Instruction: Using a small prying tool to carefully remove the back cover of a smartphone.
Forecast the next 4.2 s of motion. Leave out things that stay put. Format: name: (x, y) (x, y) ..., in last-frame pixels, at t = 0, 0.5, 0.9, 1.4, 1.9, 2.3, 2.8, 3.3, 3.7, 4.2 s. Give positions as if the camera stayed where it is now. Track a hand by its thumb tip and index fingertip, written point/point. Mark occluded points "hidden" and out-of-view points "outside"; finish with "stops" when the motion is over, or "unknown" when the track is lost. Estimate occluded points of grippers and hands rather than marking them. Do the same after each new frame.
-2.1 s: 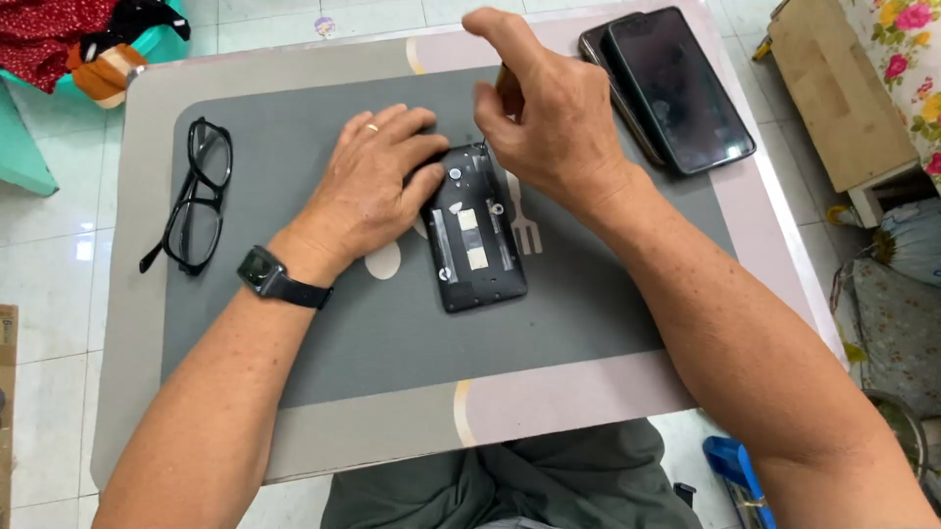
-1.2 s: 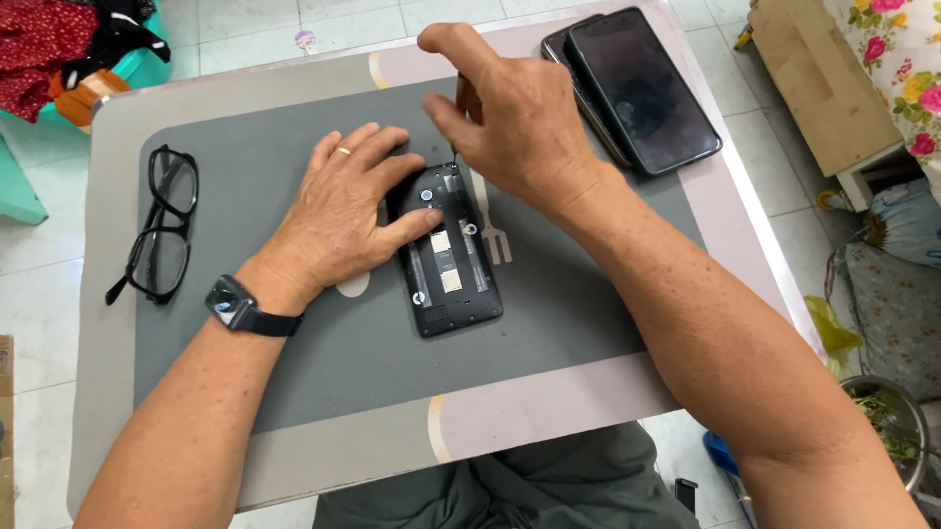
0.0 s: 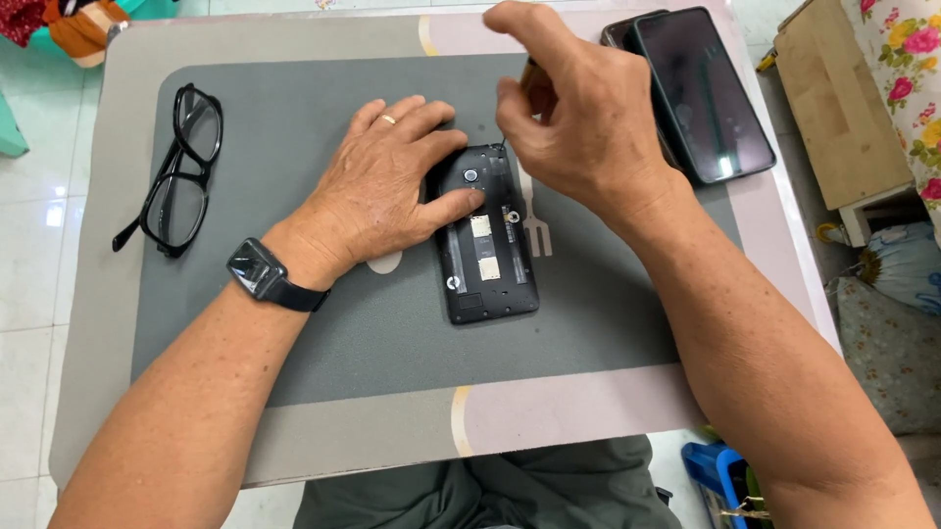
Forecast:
right hand: (516, 87)/(494, 25) (525, 78)/(502, 24) (534, 75)/(501, 21) (511, 72)/(504, 25) (508, 85)/(499, 25) (515, 83)/(503, 25) (516, 87)/(505, 18) (529, 93)/(498, 24) (531, 99)/(493, 28) (529, 109)/(482, 40)

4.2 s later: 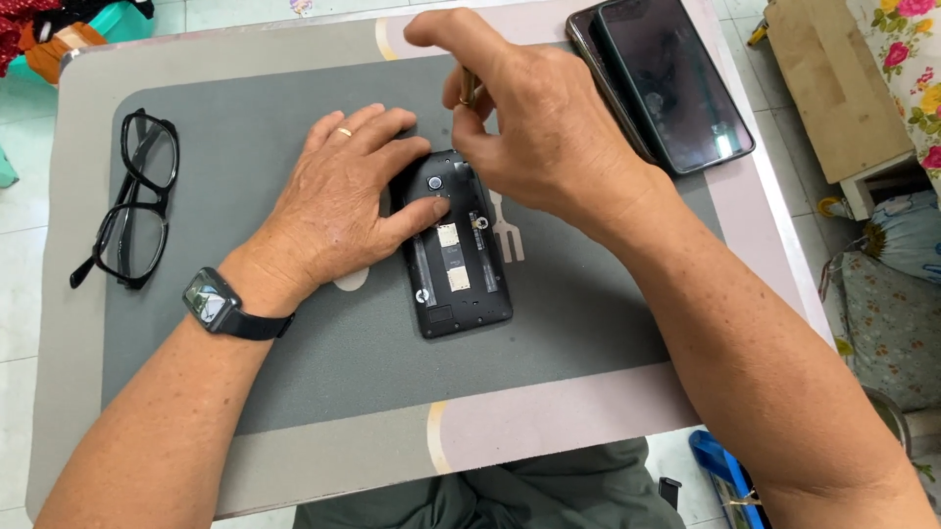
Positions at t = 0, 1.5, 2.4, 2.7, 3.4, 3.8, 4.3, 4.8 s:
thin brass-colored screwdriver: (468, 85) (487, 80) (479, 79) (493, 76) (490, 76) (490, 73) (497, 75) (473, 98)
right hand: (481, 111)/(418, 44) (488, 87)/(449, 29) (478, 98)/(432, 39) (457, 83)/(457, 42) (491, 90)/(452, 40) (493, 88)/(453, 41) (510, 84)/(460, 47) (464, 109)/(420, 76)

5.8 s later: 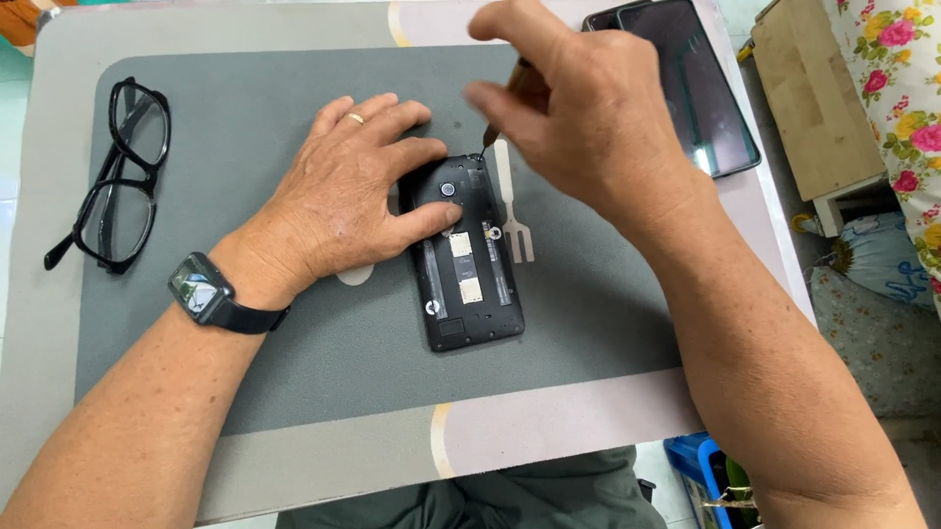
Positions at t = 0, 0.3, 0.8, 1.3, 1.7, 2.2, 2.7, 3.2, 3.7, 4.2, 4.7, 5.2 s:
thin brass-colored screwdriver: (518, 81) (513, 79) (532, 37) (551, 45) (551, 45) (542, 66) (532, 102) (515, 158) (507, 161) (503, 165) (511, 162) (516, 158)
left hand: (453, 217)/(442, 157) (454, 216)/(443, 158) (453, 216)/(442, 154) (448, 78)/(447, 61) (432, 71)/(442, 68) (390, 131)/(405, 122) (415, 178)/(411, 142) (429, 196)/(417, 153) stops
right hand: (475, 90)/(482, 38) (509, 96)/(468, 39) (548, 4)/outside (569, 25)/outside (576, 16)/outside (569, 28)/outside (551, 44)/(514, 43) (533, 110)/(497, 118) (520, 116)/(481, 124) (518, 119)/(484, 127) (487, 138)/(476, 118) (497, 142)/(477, 126)

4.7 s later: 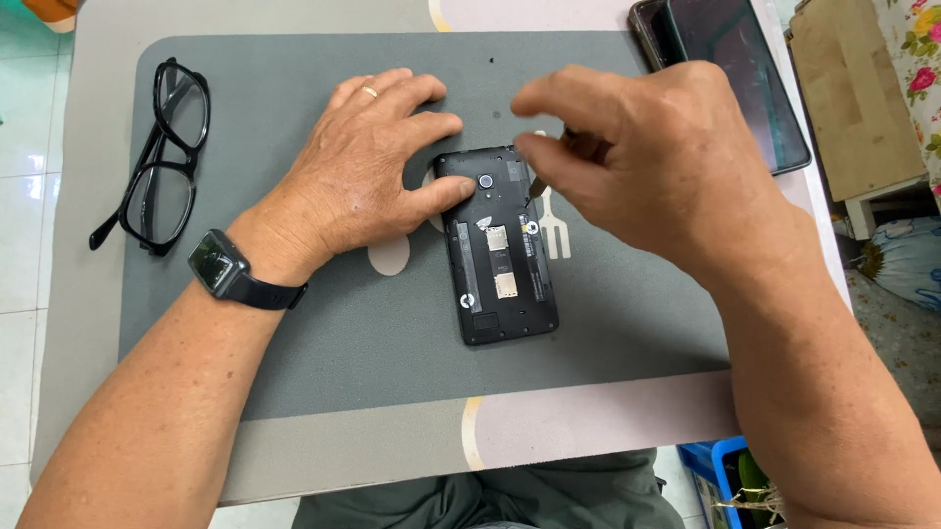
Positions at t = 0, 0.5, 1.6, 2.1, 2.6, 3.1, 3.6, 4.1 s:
thin brass-colored screwdriver: (556, 159) (562, 156) (556, 160) (560, 153) (573, 143) (572, 146) (559, 157) (573, 147)
right hand: (532, 133)/(523, 112) (543, 137)/(525, 121) (542, 145)/(491, 134) (545, 132)/(494, 124) (568, 145)/(513, 117) (561, 148)/(504, 122) (561, 157)/(491, 131) (559, 145)/(505, 121)

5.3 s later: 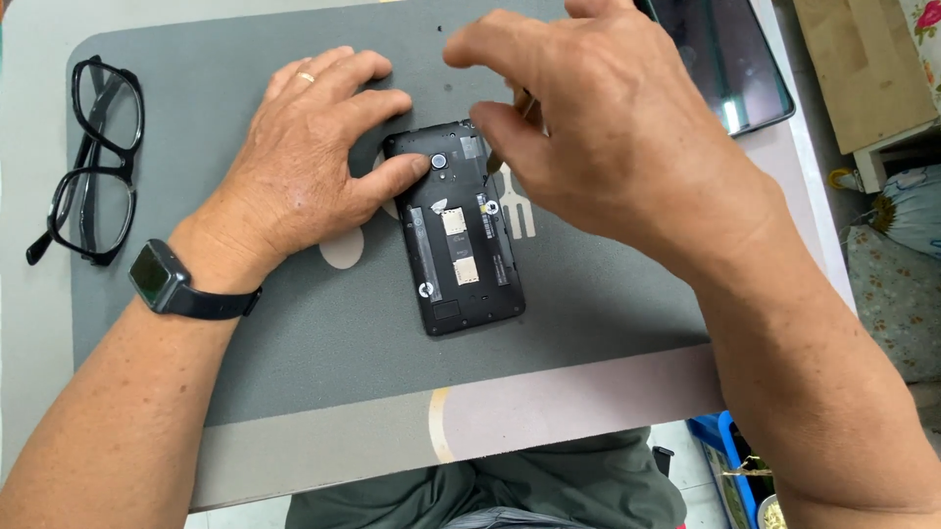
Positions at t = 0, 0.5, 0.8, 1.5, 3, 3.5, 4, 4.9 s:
right hand: (497, 105)/(460, 59) (511, 116)/(451, 82) (493, 88)/(462, 72) (494, 114)/(439, 62) (470, 110)/(440, 68) (503, 113)/(436, 66) (505, 95)/(455, 74) (503, 115)/(429, 86)

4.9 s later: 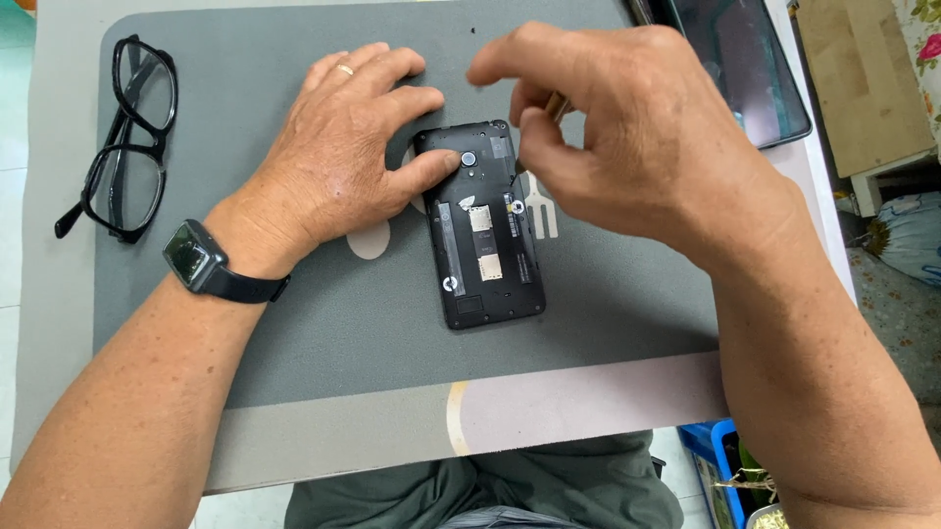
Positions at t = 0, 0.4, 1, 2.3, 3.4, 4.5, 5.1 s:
thin brass-colored screwdriver: (554, 107) (553, 106) (531, 132) (551, 116) (568, 67) (572, 93) (568, 99)
right hand: (546, 116)/(477, 83) (542, 108)/(483, 76) (504, 124)/(458, 95) (529, 123)/(495, 78) (592, 29)/outside (572, 85)/(520, 76) (567, 88)/(514, 79)

